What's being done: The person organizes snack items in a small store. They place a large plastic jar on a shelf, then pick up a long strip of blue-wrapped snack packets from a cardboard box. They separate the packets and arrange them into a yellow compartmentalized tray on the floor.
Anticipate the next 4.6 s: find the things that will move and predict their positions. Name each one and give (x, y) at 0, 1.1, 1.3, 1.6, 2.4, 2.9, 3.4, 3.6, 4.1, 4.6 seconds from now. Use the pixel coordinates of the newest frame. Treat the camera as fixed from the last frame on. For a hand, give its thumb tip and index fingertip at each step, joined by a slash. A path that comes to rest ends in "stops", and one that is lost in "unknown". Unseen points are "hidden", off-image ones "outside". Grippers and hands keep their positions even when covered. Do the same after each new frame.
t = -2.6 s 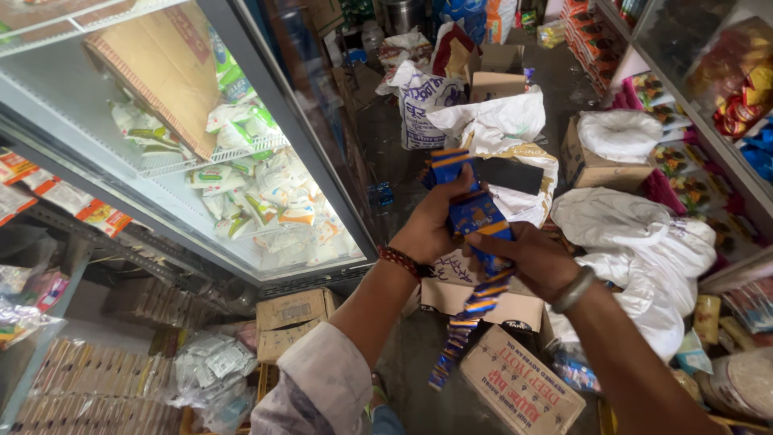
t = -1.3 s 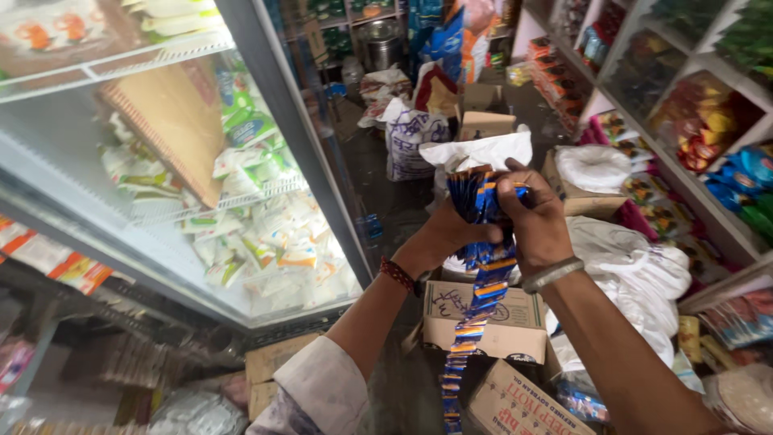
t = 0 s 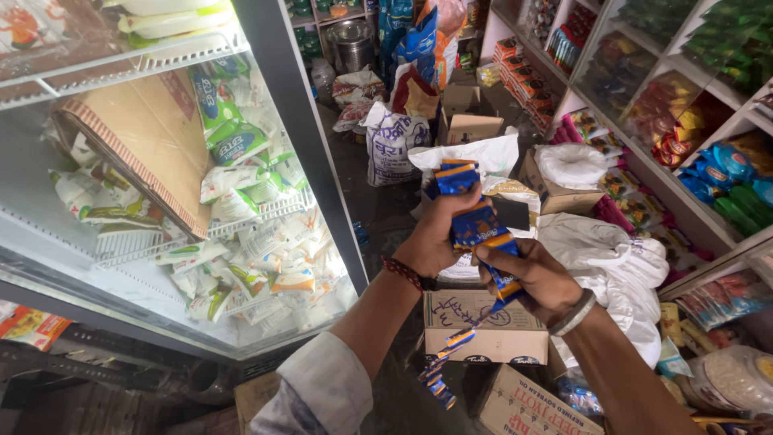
stack of blue snack packets: (463, 199) (535, 312) (597, 318) (657, 300) (522, 219) (564, 167) (549, 123) (552, 120) (533, 79) (533, 58)
long strip of blue snack packets: (483, 317) outside outside outside (525, 374) (509, 310) (532, 237) (536, 207) (523, 187) (506, 163)
left hand: (476, 189)/(479, 192) (556, 299)/(557, 298) (620, 309)/(620, 312) (689, 286)/(684, 292) (546, 220)/(543, 219) (578, 174)/(579, 175) (566, 108)/(567, 117) (574, 136)/(578, 96) (553, 84)/(553, 75) (548, 59)/(548, 66)
right hand: (483, 253)/(480, 261) (572, 400)/(567, 407) (633, 415)/(621, 422) (705, 391)/(676, 402) (573, 268)/(547, 287) (613, 233)/(578, 237) (657, 155)/(632, 155) (626, 104)/(604, 109) (531, 124)/(524, 146) (526, 104)/(522, 110)

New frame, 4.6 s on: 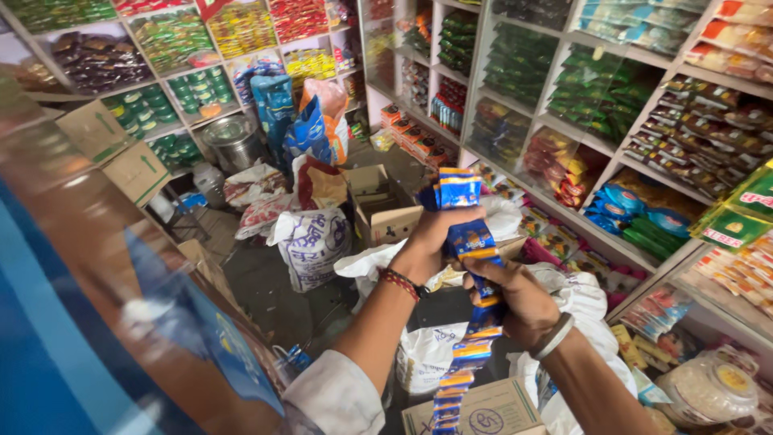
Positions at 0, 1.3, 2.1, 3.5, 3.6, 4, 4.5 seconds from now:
stack of blue snack packets: (460, 208) (539, 222) (523, 229) (479, 217) (488, 222) (528, 257) (496, 214)
long strip of blue snack packets: (473, 344) (573, 380) (587, 373) (574, 421) (570, 413) (553, 374) (535, 367)
left hand: (479, 210)/(478, 212) (567, 225)/(559, 221) (547, 225)/(547, 232) (498, 221)/(501, 216) (508, 229)/(501, 213) (562, 280)/(549, 242) (530, 223)/(516, 197)
right hand: (471, 264)/(466, 267) (598, 266)/(573, 284) (562, 302)/(559, 305) (544, 359)/(534, 360) (573, 308)/(552, 315) (583, 236)/(566, 237) (532, 275)/(516, 271)

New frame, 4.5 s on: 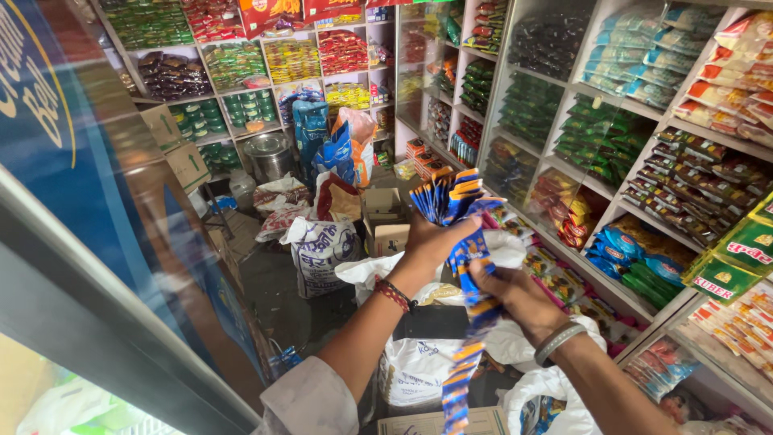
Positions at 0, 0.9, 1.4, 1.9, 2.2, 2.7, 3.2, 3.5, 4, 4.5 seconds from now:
stack of blue snack packets: (452, 211) (448, 228) (436, 239) (382, 217) (385, 212) (379, 215) (354, 215) (395, 232) (409, 238) (385, 221)
long strip of blue snack packets: (471, 344) (487, 331) (441, 342) (426, 349) (421, 352) (426, 347) (444, 336) (423, 326) (424, 334) (419, 339)
left hand: (477, 220)/(470, 199) (469, 237)/(466, 215) (463, 249)/(462, 231) (403, 221)/(399, 205) (406, 218)/(402, 202) (395, 222)/(401, 217) (370, 221)/(371, 209) (414, 245)/(421, 225) (432, 241)/(436, 230) (402, 229)/(399, 213)
right hand: (474, 262)/(469, 265) (509, 229)/(492, 227) (462, 205)/(465, 201) (414, 274)/(409, 283) (411, 269)/(400, 274) (412, 264)/(404, 277) (449, 235)/(433, 245) (440, 200)/(424, 200) (442, 203)/(423, 191) (429, 242)/(415, 255)

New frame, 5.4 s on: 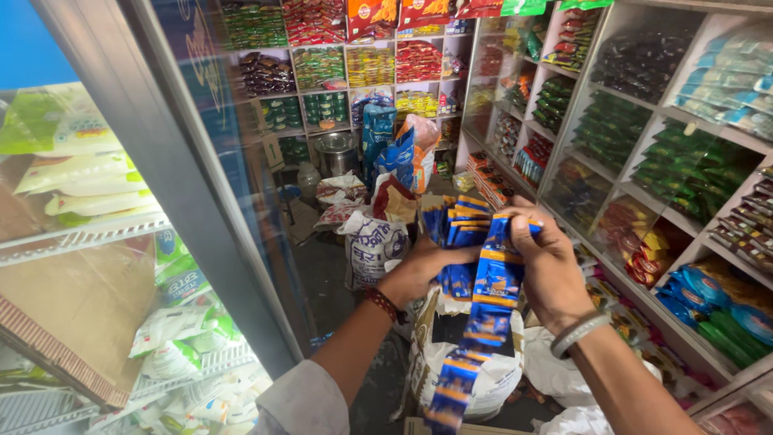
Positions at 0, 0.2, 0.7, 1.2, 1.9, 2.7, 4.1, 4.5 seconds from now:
stack of blue snack packets: (459, 242) (473, 255) (466, 237) (469, 238) (461, 246) (515, 275) (629, 339) (602, 351)
long strip of blue snack packets: (483, 329) (477, 350) (472, 347) (498, 359) (483, 327) (507, 362) outside outside
left hand: (479, 255)/(485, 233) (485, 262)/(495, 248) (483, 249)/(484, 231) (487, 251)/(484, 239) (476, 263)/(480, 242) (529, 295)/(539, 280) (662, 368)/(650, 346) (628, 382)/(619, 359)
right hand: (516, 223)/(501, 221) (505, 228)/(494, 222) (500, 248)/(497, 243) (482, 292)/(471, 294) (533, 242)/(511, 242) (560, 239)/(535, 227) (676, 401)/(636, 419) (621, 434)/(595, 431)

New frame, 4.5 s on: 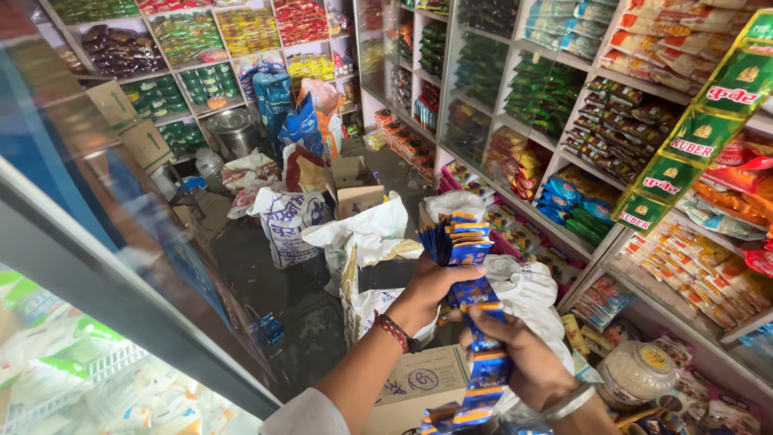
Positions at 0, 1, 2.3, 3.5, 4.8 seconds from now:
stack of blue snack packets: (460, 254) (474, 287) (656, 299) (524, 243) (547, 315)
long strip of blue snack packets: (486, 372) (501, 372) outside (705, 423) (618, 414)
left hand: (479, 272)/(474, 257) (487, 294)/(498, 293) (700, 322)/(680, 292) (545, 242)/(539, 241) (562, 312)/(572, 317)
right hand: (475, 314)/(459, 317) (519, 259)/(512, 254) (743, 256)/(652, 253) (640, 362)/(617, 367) (605, 301)/(583, 294)

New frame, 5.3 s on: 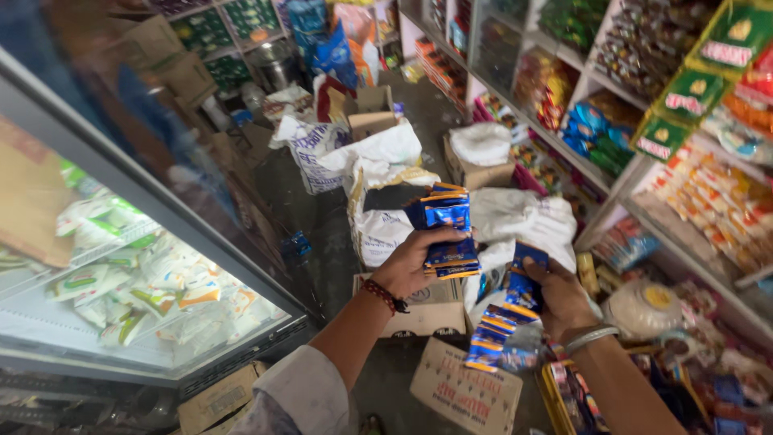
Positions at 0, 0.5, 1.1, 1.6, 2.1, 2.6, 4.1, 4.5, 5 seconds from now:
stack of blue snack packets: (448, 232) (475, 283) (523, 352) (535, 358) (566, 388) (587, 398) (629, 406) (627, 398) (638, 405)
long strip of blue snack packets: (507, 314) (528, 364) (496, 407) (505, 403) (512, 401) (512, 401) (512, 401) hidden hidden
left hand: (460, 233)/(466, 228) (488, 286)/(493, 282) (531, 358)/(539, 353) (542, 365)/(545, 359) (566, 401)/(578, 391) (589, 389)/(589, 374) (587, 369)/(604, 378) (590, 364)/(593, 366) (627, 385)/(639, 380)
right hand: (526, 260)/(519, 258) (551, 345)/(547, 340) (518, 384)/(516, 377) (518, 401)/(519, 403) (569, 383)/(567, 373) (600, 393)/(589, 382) (629, 405)/(645, 407) (616, 389)/(624, 386) (635, 408)/(641, 396)

